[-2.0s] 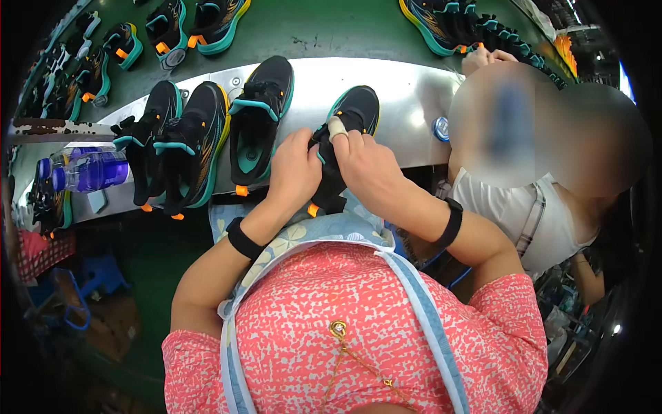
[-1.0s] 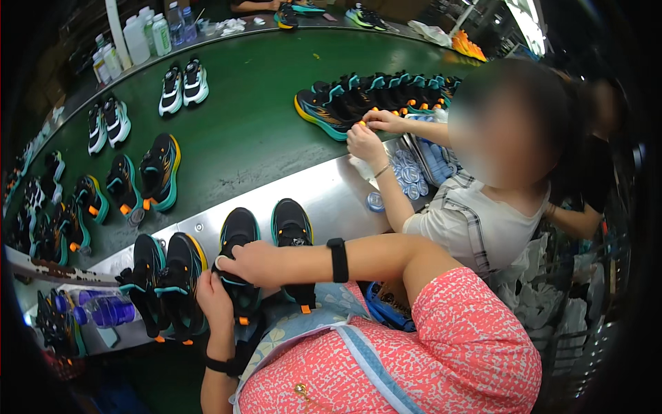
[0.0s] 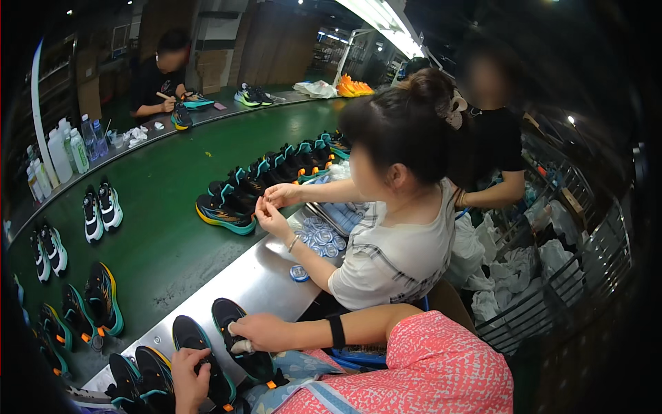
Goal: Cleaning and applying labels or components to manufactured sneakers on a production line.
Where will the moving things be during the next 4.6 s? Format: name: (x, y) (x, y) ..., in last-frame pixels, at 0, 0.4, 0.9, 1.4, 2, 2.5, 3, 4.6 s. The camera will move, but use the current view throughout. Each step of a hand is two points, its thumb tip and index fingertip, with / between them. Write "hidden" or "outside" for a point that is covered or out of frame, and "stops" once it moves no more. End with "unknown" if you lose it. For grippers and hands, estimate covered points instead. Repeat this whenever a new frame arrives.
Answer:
black and teal sneaker with dial: (241, 336) (244, 337) (241, 341) (244, 338) (247, 333) (247, 330) (251, 329) (263, 344)
left hand: (208, 370)/(206, 355) (208, 368)/(201, 355) (209, 360)/(204, 342) (208, 354)/(202, 345) (259, 350)/(271, 356) (264, 348)/(276, 350) (267, 344)/(231, 326) (207, 359)/(219, 361)
right hand: (239, 349)/(234, 337) (237, 347)/(234, 337) (245, 343)/(248, 329) (250, 335)/(249, 321) (258, 335)/(245, 322) (252, 335)/(249, 322) (258, 340)/(244, 327) (213, 351)/(190, 342)

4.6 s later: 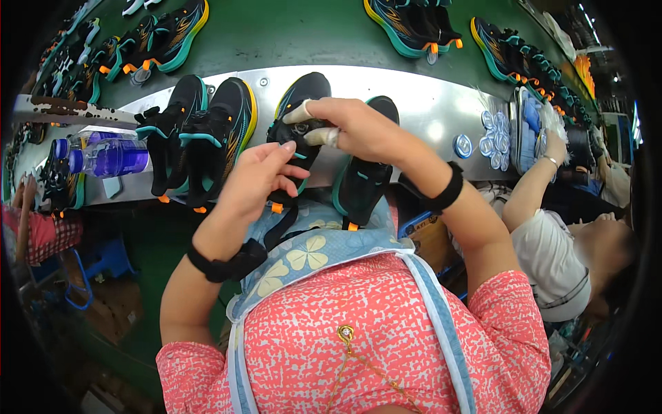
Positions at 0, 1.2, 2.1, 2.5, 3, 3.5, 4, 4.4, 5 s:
black and teal sneaker with dial: (367, 171) (367, 171) (367, 171) (367, 171) (367, 171) (367, 171) (363, 150) (262, 19) (237, 17)
black and teal sneaker with dial: (297, 135) (289, 133) (296, 134) (292, 133) (298, 134) (298, 131) (310, 124) (206, 6) (185, 18)
black and teal sneaker with dial: (398, 27) (398, 27) (398, 27) (398, 27) (398, 27) (398, 27) (398, 27) (398, 27) (358, 51)
black and teal sneaker with dial: (434, 24) (434, 24) (434, 24) (434, 24) (434, 24) (434, 24) (434, 24) (434, 24) (400, 47)
left hand: (290, 145)/(301, 155) (287, 158)/(302, 162) (294, 157)/(313, 160) (290, 169)/(303, 164) (315, 162)/(278, 114) (304, 168)/(279, 116) (353, 171)/(342, 165) outside (401, 73)/(395, 67)
right hand: (308, 141)/(289, 113) (298, 147)/(291, 120) (311, 152)/(301, 127) (310, 141)/(305, 106) (300, 149)/(293, 126) (338, 123)/(329, 110) (394, 135)/(391, 119) (394, 142)/(393, 133) (395, 144)/(397, 136)

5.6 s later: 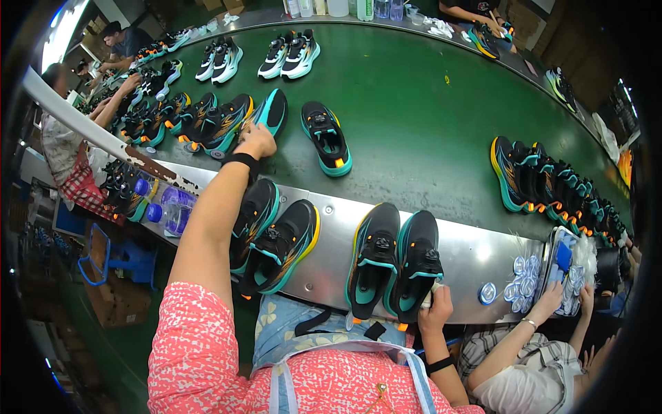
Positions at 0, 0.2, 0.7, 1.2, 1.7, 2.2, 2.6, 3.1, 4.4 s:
black and teal sneaker with dial: (264, 120) (276, 119) (213, 125) stops
black and teal sneaker with dial: (372, 261) (372, 261) (372, 261) (372, 261) (372, 261) (372, 239) (337, 283) stops
black and teal sneaker with dial: (415, 266) (415, 266) (415, 266) (415, 266) (415, 266) (399, 284) (403, 286) (403, 289) (382, 289)
left hand: (265, 141)/(255, 121) (280, 147)/(284, 142) outside outside (384, 347)/(412, 331) (331, 243)/(341, 235) unknown
right hand: (426, 290)/(430, 284) (427, 290)/(431, 284) (432, 286)/(432, 279) (392, 332)/(407, 307) (370, 315)/(384, 294) (340, 331)/(344, 304) (361, 335)/(365, 306) (349, 326)/(349, 298) (333, 335)/(334, 303)

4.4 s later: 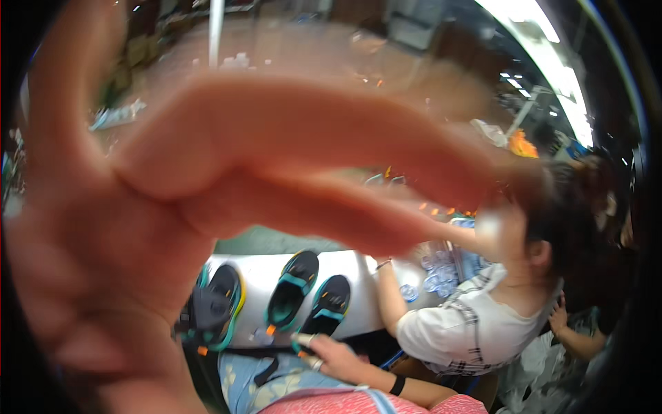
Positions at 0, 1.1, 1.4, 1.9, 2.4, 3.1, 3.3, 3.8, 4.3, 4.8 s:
black and teal sneaker with dial: (326, 312) (319, 318) (317, 319) (318, 321) (318, 322) (311, 322) (311, 321) (324, 311) stops
right hand: (305, 361)/(295, 335) (335, 337)/(331, 330) (328, 347)/(326, 341) (343, 341)/(341, 334) (356, 328)/(350, 319) (311, 321)/(293, 298) (318, 325)/(299, 312) (322, 311)/(310, 301) (333, 322)/(315, 302) (323, 319)/(316, 307)

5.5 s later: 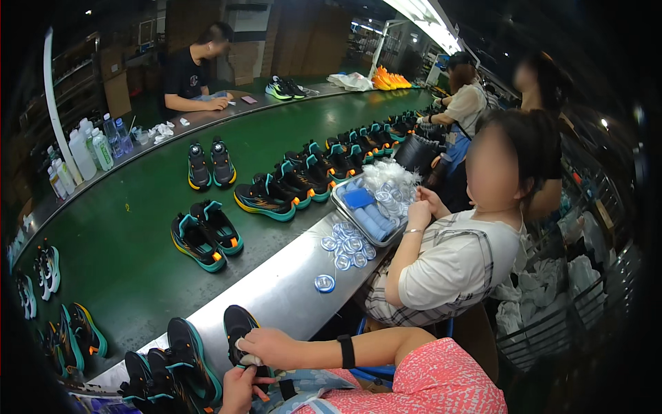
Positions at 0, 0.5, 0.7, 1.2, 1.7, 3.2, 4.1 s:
black and teal sneaker with dial: (192, 359) (192, 359) (192, 359) (192, 359) (192, 359) (192, 359) (221, 367)
black and teal sneaker with dial: (246, 347) (246, 342) (245, 340) (245, 346) (247, 344) (244, 346) (276, 306)
left hand: (253, 362)/(262, 363) (254, 369)/(267, 371) (257, 365)/(271, 371) (256, 367)/(271, 369) (259, 367)/(273, 369) (253, 379)/(229, 354) (214, 375)/(213, 364)
right hand: (255, 360)/(241, 349) (251, 358)/(252, 347) (259, 360)/(241, 344) (252, 358)/(245, 345) (256, 356)/(249, 341) (271, 373)/(246, 332) (232, 372)/(202, 353)

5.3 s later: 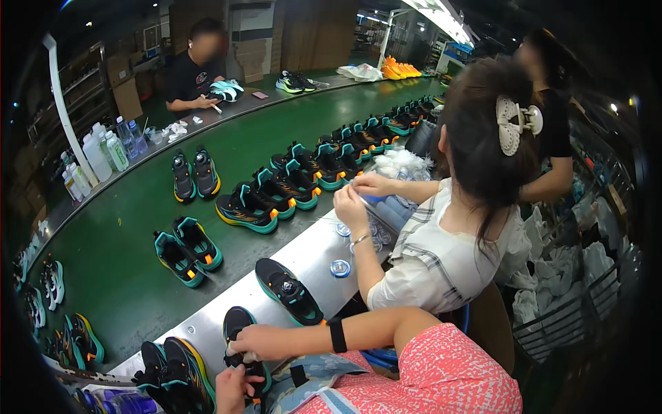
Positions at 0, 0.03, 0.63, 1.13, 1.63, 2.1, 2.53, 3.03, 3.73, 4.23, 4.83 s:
black and teal sneaker with dial: (244, 350) (245, 350) (246, 350) (233, 341) (231, 351) (235, 350) (234, 350) (237, 349) (240, 348) (243, 339) (88, 290)
black and teal sneaker with dial: (289, 292) (289, 292) (289, 292) (289, 292) (289, 292) (289, 292) (289, 292) (289, 292) (289, 292) (278, 312) (105, 272)
left hand: (240, 364)/(252, 371) (241, 365)/(253, 370) (248, 368)/(260, 369) (257, 364)/(270, 368) (259, 366)/(272, 370) (262, 366)/(276, 368) (263, 365)/(277, 366) (250, 360)/(269, 363) (253, 363)/(269, 361) (288, 365)/(291, 336) (99, 298)/(99, 293)
right hand: (251, 363)/(236, 352) (250, 361)/(236, 351) (254, 363)/(243, 353) (250, 359)/(247, 344) (255, 362)/(239, 348) (257, 356)/(241, 341) (253, 358)/(241, 344) (257, 362)/(241, 349) (268, 348)/(267, 338) (303, 356)/(299, 343) (260, 319)/(257, 313)

